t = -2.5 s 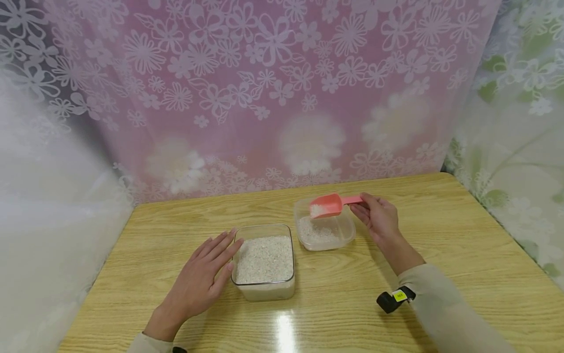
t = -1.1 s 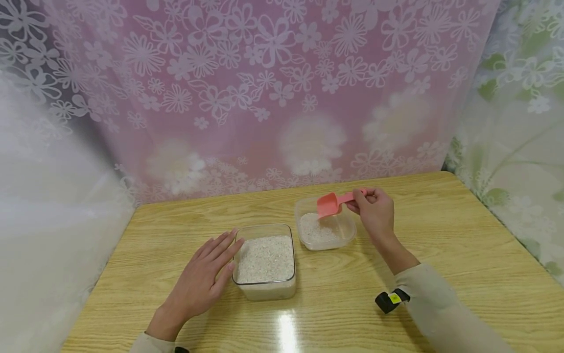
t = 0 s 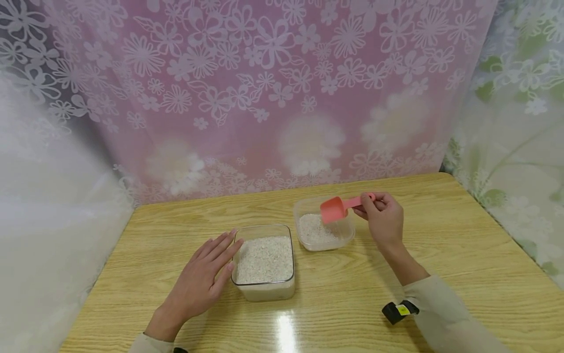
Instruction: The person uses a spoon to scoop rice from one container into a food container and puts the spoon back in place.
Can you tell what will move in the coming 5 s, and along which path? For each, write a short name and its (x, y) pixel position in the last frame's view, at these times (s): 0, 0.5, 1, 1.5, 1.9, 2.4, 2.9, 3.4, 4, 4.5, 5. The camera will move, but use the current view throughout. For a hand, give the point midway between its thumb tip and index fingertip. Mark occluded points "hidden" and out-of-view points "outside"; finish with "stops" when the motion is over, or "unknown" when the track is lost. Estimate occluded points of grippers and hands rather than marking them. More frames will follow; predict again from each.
pink plastic scoop: (340, 208) (343, 203) (322, 212) (298, 233) (289, 242) (277, 255) (276, 258) (274, 259) (274, 259) (279, 248) (285, 240)
right hand: (368, 196) (380, 194) (361, 202) (332, 213) (318, 221) (303, 234) (303, 240) (301, 241) (305, 241) (314, 233) (321, 225)

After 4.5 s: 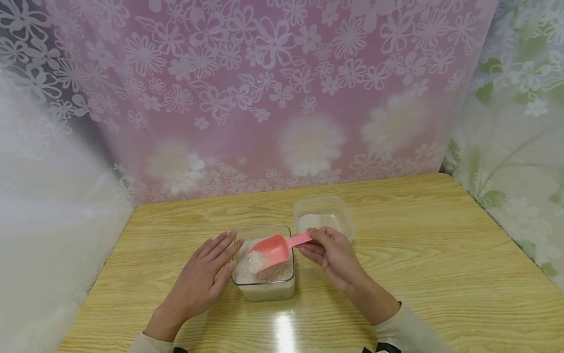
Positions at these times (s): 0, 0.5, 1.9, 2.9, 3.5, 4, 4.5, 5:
pink plastic scoop: (279, 248) (286, 240) (345, 203) (348, 204) (348, 204) (349, 205) stops
right hand: (314, 233) (322, 225) (377, 199) (382, 201) (382, 200) (380, 199) (374, 200) (380, 200)

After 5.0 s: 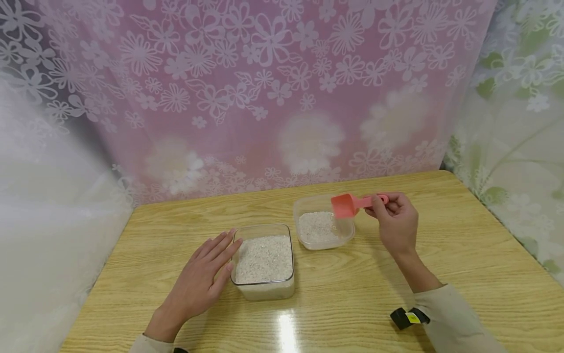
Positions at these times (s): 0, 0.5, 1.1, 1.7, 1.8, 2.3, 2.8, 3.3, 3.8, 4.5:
pink plastic scoop: (352, 205) (341, 201) (302, 230) (285, 248) (283, 251) (279, 256) (278, 258) (277, 257) (278, 254) (292, 236)
right hand: (380, 198) (383, 193) (338, 213) (308, 231) (305, 234) (305, 241) (306, 241) (309, 239) (313, 238) (328, 223)

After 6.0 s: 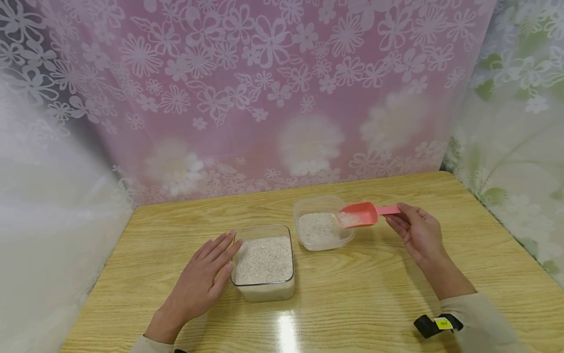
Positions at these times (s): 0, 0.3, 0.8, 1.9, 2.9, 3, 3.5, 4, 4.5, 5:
pink plastic scoop: (369, 213) (369, 213) (366, 212) (360, 211) (291, 239) (290, 241) (278, 257) (277, 259) (278, 256) (282, 248)
right hand: (403, 206) (403, 204) (401, 200) (387, 199) (323, 220) (318, 223) (302, 239) (306, 241) (311, 240) (318, 233)

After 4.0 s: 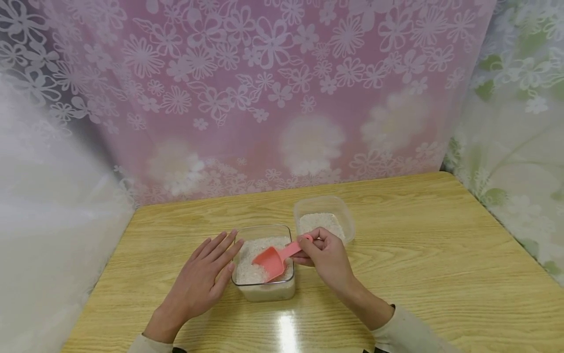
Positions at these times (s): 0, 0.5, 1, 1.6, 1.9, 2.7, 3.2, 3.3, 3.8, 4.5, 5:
pink plastic scoop: (278, 259) (278, 256) (283, 248) (312, 215) (338, 203) (362, 202) (362, 201) (362, 201) (361, 199) (357, 197) (353, 198)
right hand: (307, 241) (312, 240) (318, 233) (347, 206) (373, 197) (396, 198) (397, 196) (397, 195) (394, 190) (387, 186) (377, 184)

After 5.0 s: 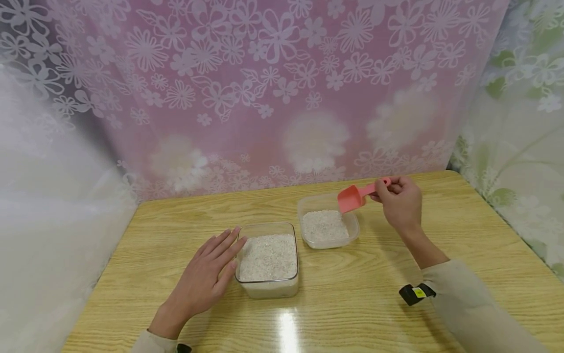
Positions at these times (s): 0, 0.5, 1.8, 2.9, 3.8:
pink plastic scoop: (359, 196) (355, 198) (320, 209) (285, 246) (285, 248)
right hand: (384, 183) (371, 190) (359, 198) (318, 227) (316, 229)

